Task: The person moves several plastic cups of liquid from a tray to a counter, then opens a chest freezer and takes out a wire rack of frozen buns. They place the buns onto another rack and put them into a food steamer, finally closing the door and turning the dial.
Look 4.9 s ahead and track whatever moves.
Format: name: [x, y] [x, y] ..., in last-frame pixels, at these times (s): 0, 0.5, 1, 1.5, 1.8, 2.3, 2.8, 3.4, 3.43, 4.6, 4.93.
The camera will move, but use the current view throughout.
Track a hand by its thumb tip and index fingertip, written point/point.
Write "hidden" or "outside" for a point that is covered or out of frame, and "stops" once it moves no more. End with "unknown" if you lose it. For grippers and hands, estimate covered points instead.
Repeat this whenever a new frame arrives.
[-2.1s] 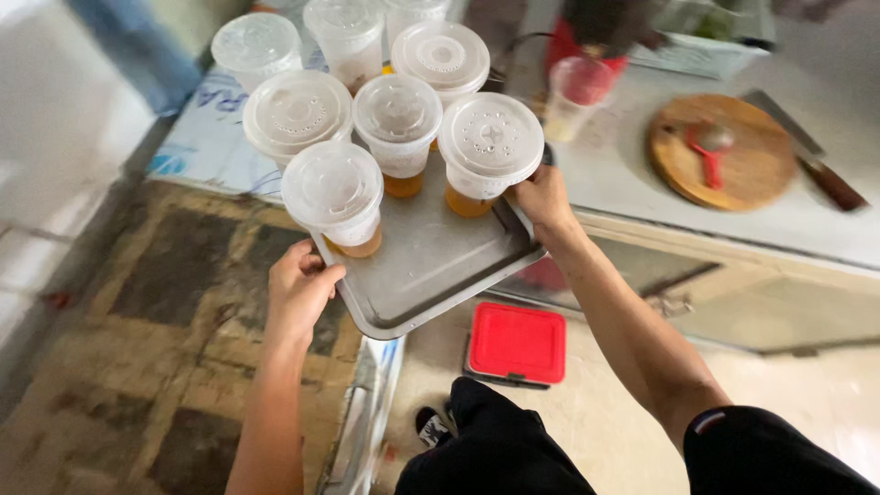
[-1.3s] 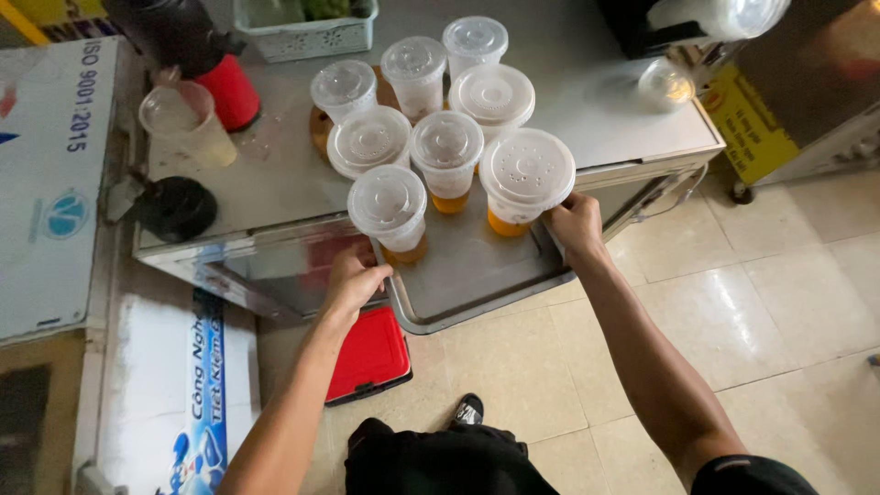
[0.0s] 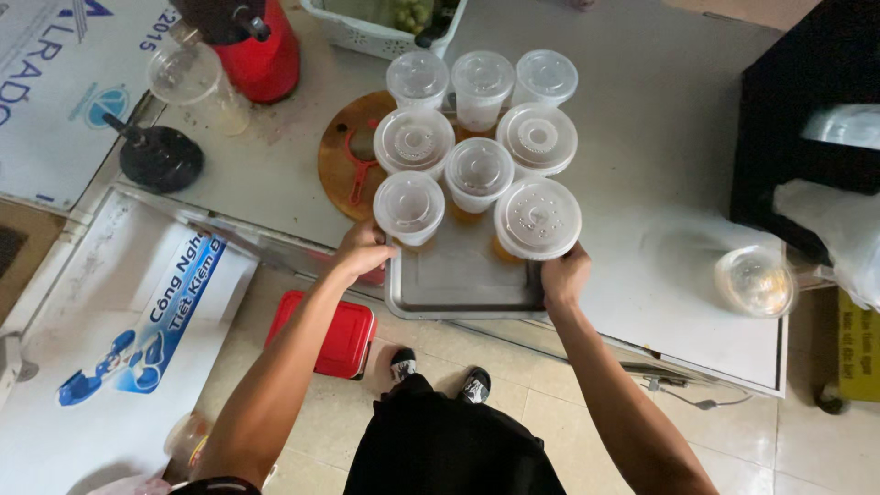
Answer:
metal tray: [465, 227] [435, 200] [440, 215] stops
large lidded cup of tea: [533, 223] [486, 195] [475, 197] [530, 197] [651, 141] [786, 21] [829, 24] stops
large lidded cup of tea: [535, 143] [491, 117] [485, 120] [485, 120] [520, 129] [673, 71] [665, 48] [706, 51] [709, 52] [767, 20] [767, 20]
large lidded cup of tea: [414, 144] [372, 117] [369, 129] stops
small lidded cup of tea: [477, 179] [432, 151] [440, 172] stops
small lidded cup of tea: [410, 210] [364, 185] [364, 200] stops
small lidded cup of tea: [543, 80] [507, 56] [507, 78] stops
small lidded cup of tea: [481, 88] [442, 62] [446, 75] stops
small lidded cup of tea: [418, 83] [375, 54] [380, 70] stops
left hand: [395, 250]/[396, 233] [356, 220]/[347, 192] [308, 96]/[308, 87] [477, 107]/[451, 97] [508, 111]/[485, 111] [650, 50]/[631, 63] [654, 42]/[636, 60] [693, 50]/[680, 67] [698, 50]/[684, 66] outside/[663, 10] [497, 9]/[505, 16]
right hand: [549, 239]/[554, 235] [514, 222]/[517, 219] [525, 182]/[522, 192] [571, 190]/[557, 197] [696, 144]/[672, 151] [816, 5]/[789, 23] [843, 8]/[819, 19] [763, 42]/[735, 66] [759, 44]/[732, 67] outside/[765, 6] [605, 67]/[593, 75]

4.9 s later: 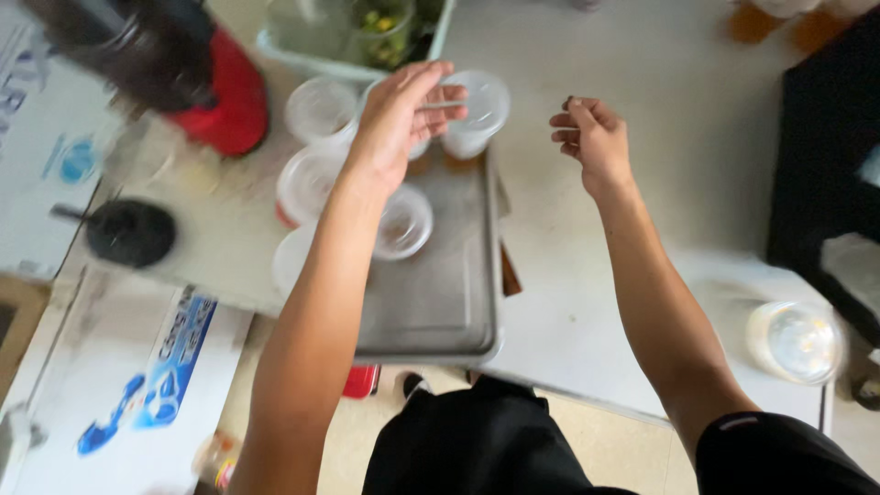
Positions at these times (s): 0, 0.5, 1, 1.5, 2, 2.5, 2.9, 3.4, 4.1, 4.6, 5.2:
large lidded cup of tea: [314, 186] [314, 186] [337, 177] [319, 141] [572, 89] [701, 25] outside outside stops
small lidded cup of tea: [400, 223] [400, 223] [400, 223] [400, 223] [400, 223] [400, 223] [400, 223] [400, 223] [400, 223] [420, 236] [675, 161]
small lidded cup of tea: [296, 261] [296, 261] [296, 261] [296, 261] [296, 261] [296, 261] [296, 261] [296, 261] [296, 261] [336, 274] [579, 194]
left hand: [434, 71]/[448, 72] [241, 212]/[233, 215] [287, 198]/[285, 207] [226, 174]/[229, 185] [509, 107]/[503, 122] [637, 124]/[630, 127] [631, 109]/[623, 114] [621, 101]/[617, 100] [334, 309]/[324, 220] [328, 319]/[336, 239] [589, 221]/[604, 142]
right hand: [575, 104]/[564, 111] [384, 243]/[397, 270] [359, 291]/[369, 299] [393, 245]/[396, 246] [635, 137]/[589, 137] [762, 20]/[749, 24] outside [717, 14]/[701, 27] [384, 301]/[356, 222] [401, 281]/[398, 214] [648, 175]/[706, 134]

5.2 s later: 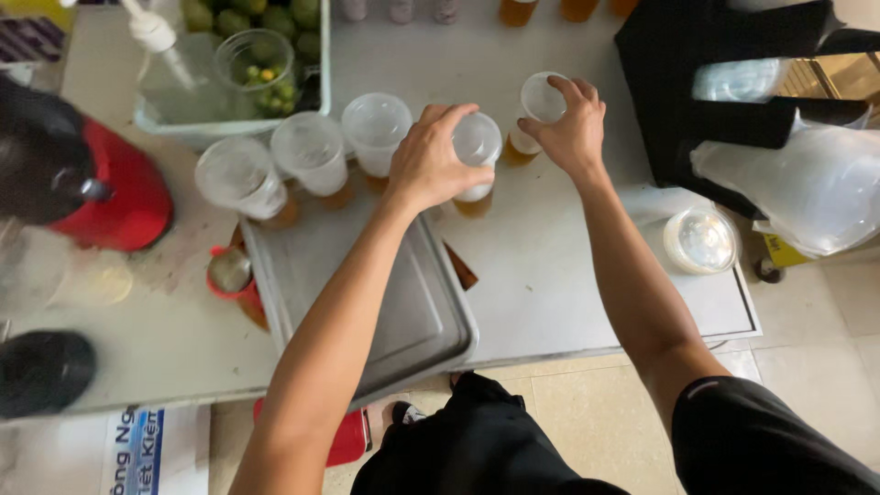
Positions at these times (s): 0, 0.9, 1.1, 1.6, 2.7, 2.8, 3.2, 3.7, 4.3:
small lidded cup of tea: [539, 113] outside outside hidden outside stops
small lidded cup of tea: [472, 158] [527, 61] [522, 68] [517, 65] [563, 13] outside outside outside outside
small lidded cup of tea: [377, 135] [377, 135] [377, 135] [377, 135] [377, 135] [377, 135] [377, 135] [377, 135] [389, 153]
left hand: [487, 176]/[474, 107] [541, 88]/[535, 18] [539, 89]/[529, 21] [539, 82]/[527, 18] [598, 16]/outside [610, 3]/outside outside [408, 46]/[385, 22] [355, 186]/[289, 119]
right hand: [522, 129]/[551, 81] outside outside outside [549, 61]/[551, 29] [564, 30]/outside outside outside [381, 194]/[376, 147]

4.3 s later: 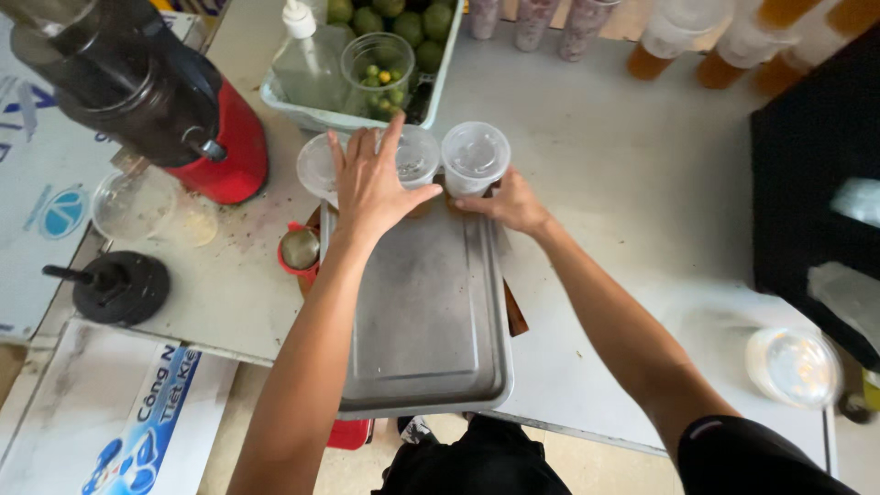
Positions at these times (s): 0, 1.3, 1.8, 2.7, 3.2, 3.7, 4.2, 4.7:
small lidded cup of tea: [473, 165] outside outside outside stops
small lidded cup of tea: [411, 159] [525, 107] [436, 221] [408, 264] [626, 173] [714, 107] [739, 63] [724, 80]
small lidded cup of tea: [325, 166] [325, 166] [325, 166] [412, 169] [751, 103] [805, 76] [793, 80] [791, 86]
left hand: [434, 190]/[396, 111] [561, 121]/[530, 36] [459, 248]/[412, 164] [430, 299]/[396, 215] [675, 198]/[673, 114] [770, 114]/[770, 41] [791, 72]/outside [638, 161]/[647, 128]
right hand: [456, 204]/[465, 157] outside [453, 188]/[446, 157] [408, 213]/[425, 183] [710, 119]/[759, 105] [758, 98]/[814, 94] [743, 117]/[804, 108] [729, 139]/[784, 131]

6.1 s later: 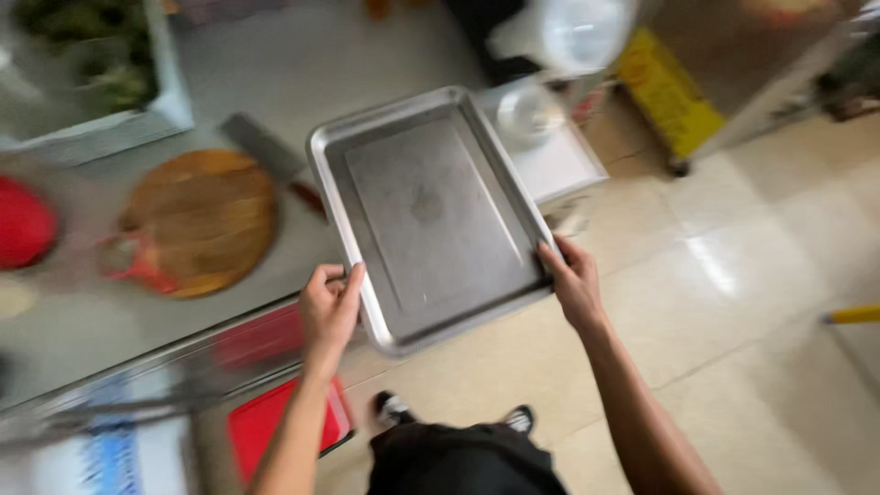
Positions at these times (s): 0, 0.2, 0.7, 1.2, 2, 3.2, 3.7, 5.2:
metal tray: [432, 217] [548, 249] [721, 186] outside outside hidden hidden hidden
glass steamer door: hidden [638, 19] [638, 19] [638, 19] [638, 19] [736, 62] hidden hidden
left hand: [357, 271]/[348, 282] [504, 280]/[487, 295] [687, 199]/[673, 208] [644, 38]/[649, 49] [602, 130]/[599, 134] [521, 250]/[515, 245] outside outside
right hand: [542, 247]/[535, 239] [681, 281]/[668, 270] outside/[850, 253] [857, 16]/[841, 10] outside [696, 55]/[689, 45] [329, 370]/[309, 375] outside

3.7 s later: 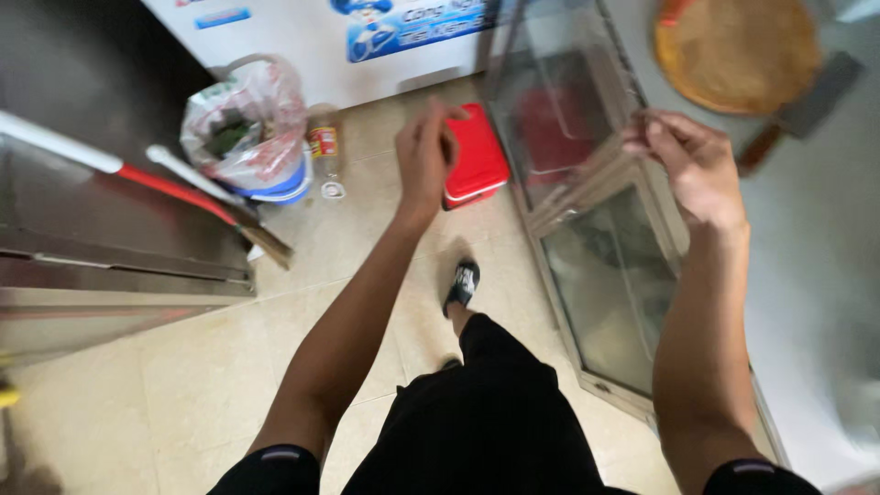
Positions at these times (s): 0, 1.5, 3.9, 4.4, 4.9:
left hand: [431, 102]/[463, 122] outside outside outside outside
right hand: [652, 129]/[638, 116] outside outside outside outside

